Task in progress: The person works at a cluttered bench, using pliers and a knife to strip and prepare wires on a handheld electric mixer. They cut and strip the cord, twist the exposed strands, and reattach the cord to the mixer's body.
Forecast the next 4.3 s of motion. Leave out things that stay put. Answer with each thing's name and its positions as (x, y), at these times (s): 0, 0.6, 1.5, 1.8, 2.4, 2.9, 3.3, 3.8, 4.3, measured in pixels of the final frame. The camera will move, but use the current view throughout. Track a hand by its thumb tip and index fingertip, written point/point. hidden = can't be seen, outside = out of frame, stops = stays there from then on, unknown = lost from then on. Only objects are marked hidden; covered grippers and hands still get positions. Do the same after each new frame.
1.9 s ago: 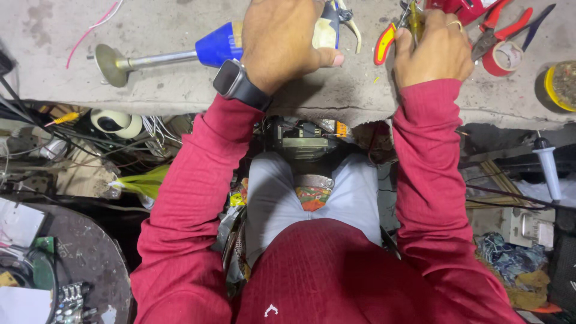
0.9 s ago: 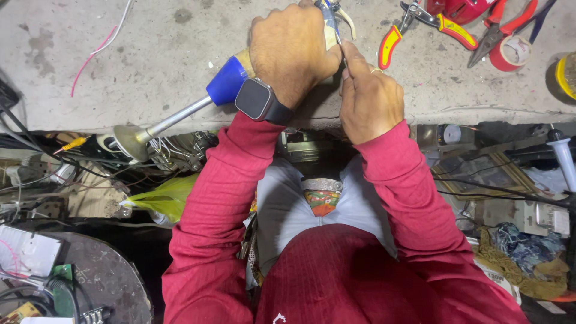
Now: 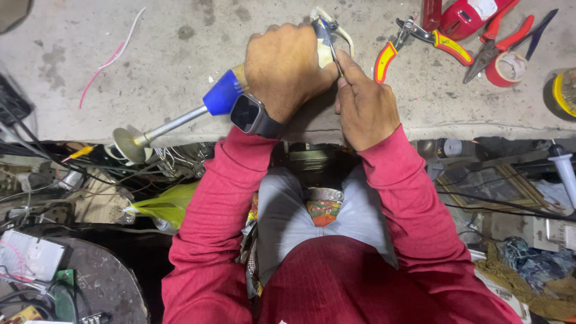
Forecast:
blue and white hand blender with cord stub: (239, 83) (244, 87) (242, 87) (248, 91) (249, 92) (246, 87) (238, 84) (232, 85) (235, 95)
yellow-handled screwdriver: (338, 67) (336, 56) (339, 62) (338, 62) (338, 57) (339, 65) (335, 53) (330, 62) (412, 36)
left hand: (332, 57)/(307, 43) (331, 55)/(308, 35) (331, 67)/(304, 23) (326, 57)/(305, 42) (329, 54)/(309, 34) (333, 66)/(308, 42) (322, 64)/(304, 44) (321, 70)/(299, 47) (343, 86)/(303, 56)
right hand: (345, 82)/(340, 50) (342, 62)/(338, 40) (345, 76)/(335, 43) (342, 71)/(336, 38) (347, 63)/(341, 42) (348, 76)/(339, 50) (340, 61)/(327, 49) (334, 70)/(328, 42) (400, 44)/(412, 20)

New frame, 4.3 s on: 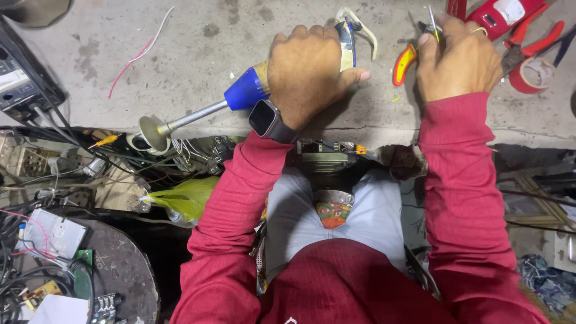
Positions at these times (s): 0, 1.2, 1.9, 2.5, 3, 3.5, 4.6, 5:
blue and white hand blender with cord stub: (261, 81) (263, 83) (285, 71) (271, 82) (282, 74) (275, 93) (284, 90) (282, 91)
yellow-handled screwdriver: (436, 32) (449, 51) stops
left hand: (365, 76)/(328, 46) (353, 45)/(345, 23) (372, 51)/(372, 34) (379, 28)/(371, 23) (374, 44)/(368, 26) (368, 36)/(359, 22) (356, 31)/(345, 19) outside
right hand: (424, 36)/(438, 13) (371, 55)/(368, 48) (377, 68)/(385, 70) (383, 73)/(384, 57) (377, 68)/(379, 53) (364, 83)/(372, 69) (377, 63)/(368, 37) (382, 60)/(377, 56)

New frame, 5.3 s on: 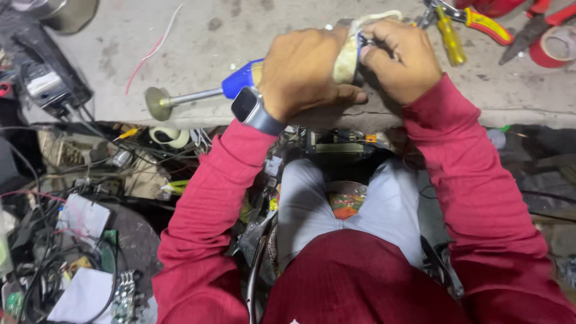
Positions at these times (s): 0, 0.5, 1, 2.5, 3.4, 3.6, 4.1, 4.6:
blue and white hand blender with cord stub: (257, 76) (263, 61) (260, 63) (254, 56) stops
small black plastic blender part: hidden hidden (443, 71) (366, 71) (371, 61) (363, 63) (351, 76) hidden
left hand: (361, 96)/(337, 50) (368, 71)/(343, 48) (370, 73)/(339, 30) (340, 94)/(333, 42) (361, 80)/(355, 45) (358, 84)/(357, 47) (346, 89)/(343, 53) (373, 78)/(385, 22)
right hand: (370, 50)/(364, 41) (382, 39)/(390, 48) (465, 64)/(459, 74) (371, 73)/(380, 60) (383, 68)/(388, 55) (372, 70)/(378, 63) (371, 74)/(366, 67) (397, 57)/(414, 44)

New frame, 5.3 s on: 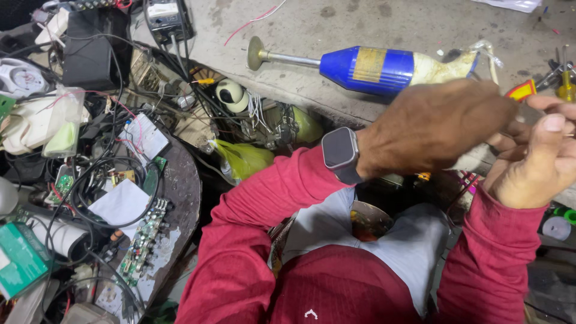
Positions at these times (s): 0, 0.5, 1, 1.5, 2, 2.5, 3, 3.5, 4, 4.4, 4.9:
blue and white hand blender with cord stub: (370, 67) (370, 67) (370, 67) (370, 67) (374, 69) (370, 63) (369, 65) (348, 70) (336, 74) (332, 76) (323, 75)
left hand: (477, 143)/(498, 126) (469, 281)/(467, 271) unknown
right hand: (552, 125)/(551, 112) (512, 124)/(500, 116) (491, 111)/(486, 108) (478, 108)/(499, 98) (477, 94)/(481, 86) (469, 95)/(500, 86) (478, 96)/(502, 80) (537, 86)/(531, 87) (415, 113)/(448, 98) (405, 124)/(417, 95) (397, 127)/(411, 95)

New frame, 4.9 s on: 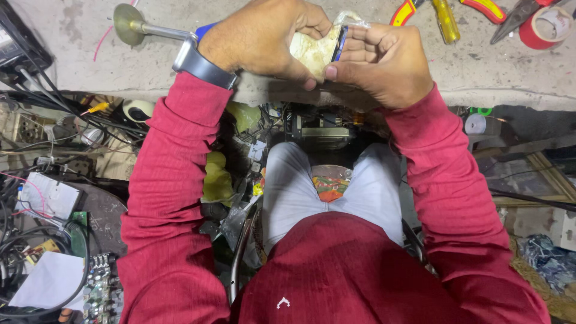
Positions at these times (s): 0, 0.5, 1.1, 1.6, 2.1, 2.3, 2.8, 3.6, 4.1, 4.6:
blue and white hand blender with cord stub: (241, 43) (241, 44) (239, 45) (236, 41) (238, 31) (249, 23) (249, 21) outside outside (217, 3)
left hand: (311, 89)/(325, 38) (297, 84)/(290, 41) (297, 86)/(294, 41) (293, 83)/(293, 38) unknown
right hand: (329, 68)/(331, 33) (321, 77)/(326, 40) (327, 78)/(334, 49) (324, 76)/(326, 29) (326, 72)/(337, 5) (324, 68)/(345, 7) (323, 71)/(355, 8) (301, 34)/outside (298, 35)/outside (286, 48)/outside

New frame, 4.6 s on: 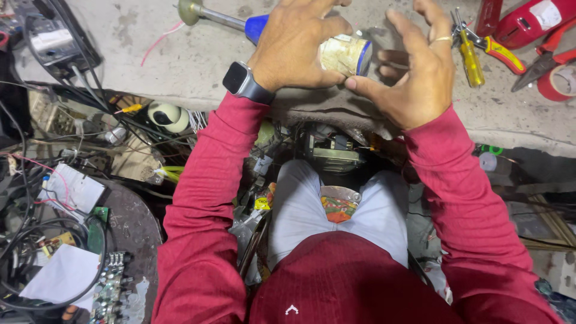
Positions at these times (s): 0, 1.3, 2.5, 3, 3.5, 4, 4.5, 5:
blue and white hand blender with cord stub: (288, 38) (268, 25) hidden hidden (298, 34) (313, 40) (324, 35) (315, 20)
left hand: (338, 75)/(344, 32) (333, 71)/(327, 21) unknown
right hand: (349, 84)/(382, 25) (334, 60)/(351, 35) (342, 98)/(348, 94) (300, 131)/(304, 110) (385, 18)/(378, 32) (347, 44)/(352, 55) (345, 50)/(350, 57) (335, 49)/(357, 22)

